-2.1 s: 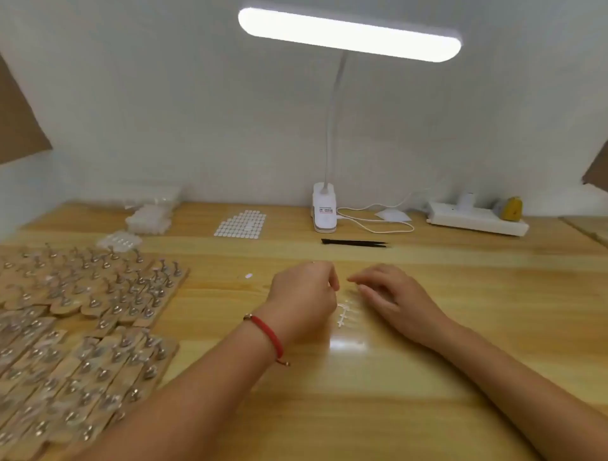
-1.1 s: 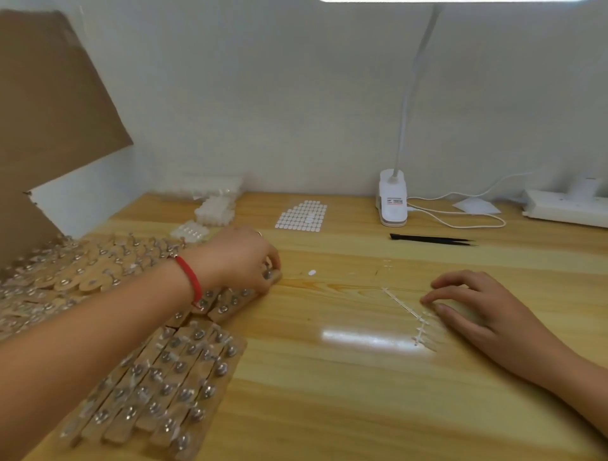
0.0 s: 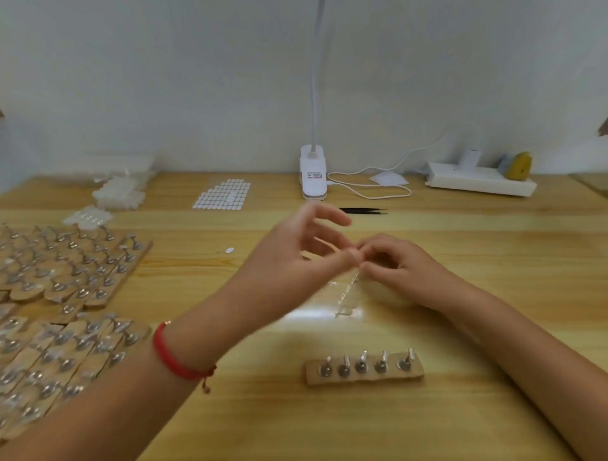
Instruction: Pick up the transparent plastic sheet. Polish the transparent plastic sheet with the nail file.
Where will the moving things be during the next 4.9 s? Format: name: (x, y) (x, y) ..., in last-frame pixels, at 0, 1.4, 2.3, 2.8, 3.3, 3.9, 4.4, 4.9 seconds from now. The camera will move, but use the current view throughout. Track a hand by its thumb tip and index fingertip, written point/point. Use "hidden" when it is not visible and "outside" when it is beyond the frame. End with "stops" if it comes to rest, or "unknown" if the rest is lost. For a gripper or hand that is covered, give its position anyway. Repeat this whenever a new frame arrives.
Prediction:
clear plastic sprue of nail tips: (346, 291) (334, 224) (333, 226) (346, 276) (330, 278) stops
single clear nail tip: hidden hidden (332, 254) (325, 239) hidden hidden hidden hidden
left hand: (363, 251)/(356, 222) (332, 252)/(330, 250) (333, 252)/(329, 263) (322, 237)/(322, 246) unknown
right hand: (359, 268)/(353, 267) (349, 253)/(348, 262) (340, 259)/(353, 267) (353, 282)/(365, 288) unknown

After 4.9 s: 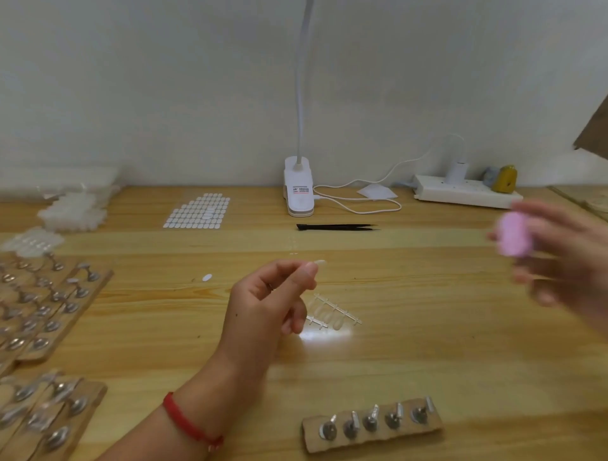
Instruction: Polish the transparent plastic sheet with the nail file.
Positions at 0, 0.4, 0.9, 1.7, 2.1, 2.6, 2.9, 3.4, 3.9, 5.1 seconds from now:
single clear nail tip: hidden (327, 273) (335, 281) (329, 285) (328, 286) (327, 289) stops
purple and pink nail buffer: hidden (360, 281) (348, 283) (337, 299) (337, 299) (338, 296) (341, 293) stops

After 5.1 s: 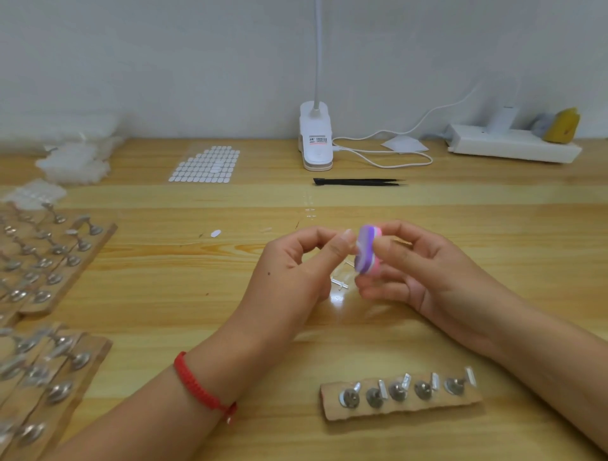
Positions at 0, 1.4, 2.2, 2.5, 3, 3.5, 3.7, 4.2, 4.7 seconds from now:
purple and pink nail buffer: (368, 249) (359, 257) (359, 262) (358, 263) (368, 255) (378, 235) (373, 235) (371, 240) (373, 248)
left hand: (356, 231)/(363, 254) (348, 228)/(355, 247) (349, 224)/(355, 247) (348, 226)/(352, 251) (343, 230)/(345, 255) (362, 230)/(360, 262) (362, 239)/(364, 264) (364, 230)/(363, 262) (353, 230)/(355, 254)
right hand: (377, 246)/(358, 238) (365, 257)/(369, 242) (368, 259)/(370, 239) (365, 265)/(366, 246) (372, 252)/(367, 238) (380, 242)/(373, 226) (374, 242)/(367, 224) (373, 245)/(365, 227) (373, 250)/(376, 238)

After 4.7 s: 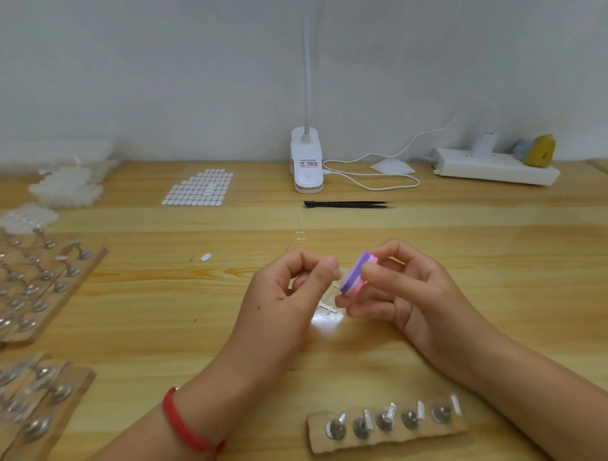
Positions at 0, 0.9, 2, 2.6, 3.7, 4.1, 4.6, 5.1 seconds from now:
single clear nail tip: (342, 272) (337, 260) (341, 274) (357, 286) (346, 280) (341, 274) (338, 278) (336, 271)
purple and pink nail buffer: (358, 274) (362, 266) (352, 292) (365, 268) (363, 273) (348, 298) (350, 298) (350, 287)
left hand: (337, 258)/(340, 281) (335, 249)/(340, 263) (343, 261)/(347, 283) (367, 270)/(364, 287) (345, 266)/(345, 291) (348, 259)/(338, 294) (343, 257)/(331, 293) (331, 253)/(337, 277)
right hand: (358, 276)/(362, 264) (365, 279)/(364, 248) (355, 292)/(354, 272) (369, 278)/(359, 256) (366, 280)/(374, 263) (353, 291)/(351, 275) (348, 300)/(347, 276) (354, 292)/(368, 277)

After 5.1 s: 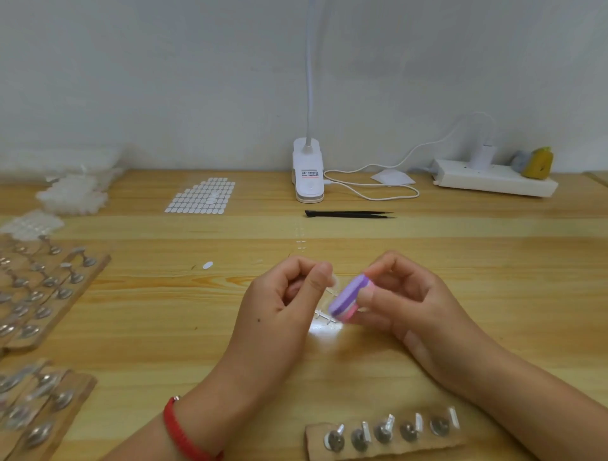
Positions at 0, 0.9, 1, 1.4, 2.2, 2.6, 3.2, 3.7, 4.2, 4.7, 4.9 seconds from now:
single clear nail tip: (335, 281) (327, 277) (324, 272) (338, 281) (336, 283) (334, 283) (335, 285) (338, 291) (336, 291) (333, 284) (337, 278)
purple and pink nail buffer: (350, 298) (357, 279) (348, 288) (355, 281) (348, 282) (343, 309) (347, 285) (354, 281) (356, 283) (363, 268) (351, 284)
left hand: (330, 264)/(337, 287) (323, 257)/(327, 280) (315, 254)/(322, 276) (335, 265)/(337, 288) (332, 263)/(333, 285) (331, 264)/(331, 293) (332, 269)/(335, 298) (337, 274)/(338, 306) (338, 270)/(334, 306) (335, 263)/(333, 300) (336, 262)/(338, 290)
right hand: (353, 303)/(367, 288) (364, 290)/(383, 280) (356, 301)/(376, 293) (366, 284)/(362, 249) (362, 291)/(357, 268) (351, 308)/(347, 286) (355, 292)/(356, 274) (361, 289)/(362, 272) (362, 290)/(364, 277) (379, 269)/(371, 256) (361, 283)/(363, 263)

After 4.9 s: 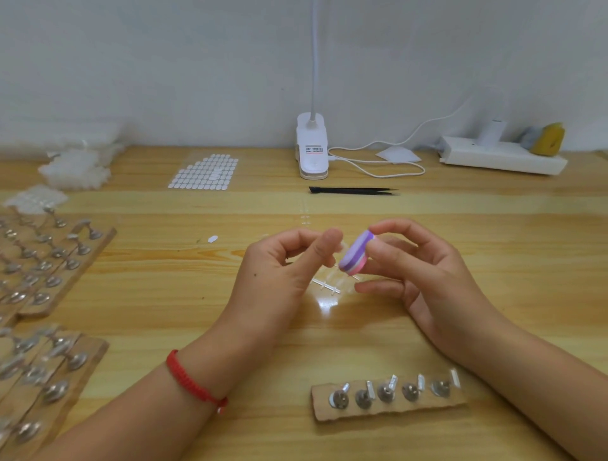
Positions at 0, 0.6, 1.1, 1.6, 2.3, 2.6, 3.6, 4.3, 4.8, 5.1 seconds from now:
purple and pink nail buffer: (357, 252) (353, 260) (362, 248) (364, 246) (353, 260) (365, 243) (350, 254) (363, 240) (354, 256) (353, 269)
left hand: (342, 229)/(344, 258) (348, 237)/(349, 237) (348, 241)/(349, 252) (348, 239)/(347, 249) (350, 236)/(345, 254) (355, 242)/(352, 254) (343, 236)/(350, 236) (344, 242)/(345, 253) (333, 242)/(327, 260) (334, 244)/(331, 261)
right hand: (367, 250)/(369, 232) (360, 260)/(359, 241) (378, 251)/(365, 231) (373, 246)/(374, 232) (365, 265)/(363, 247) (382, 243)/(373, 231) (366, 256)/(365, 236) (379, 247)/(368, 225) (362, 252)/(353, 231) (362, 265)/(346, 247)

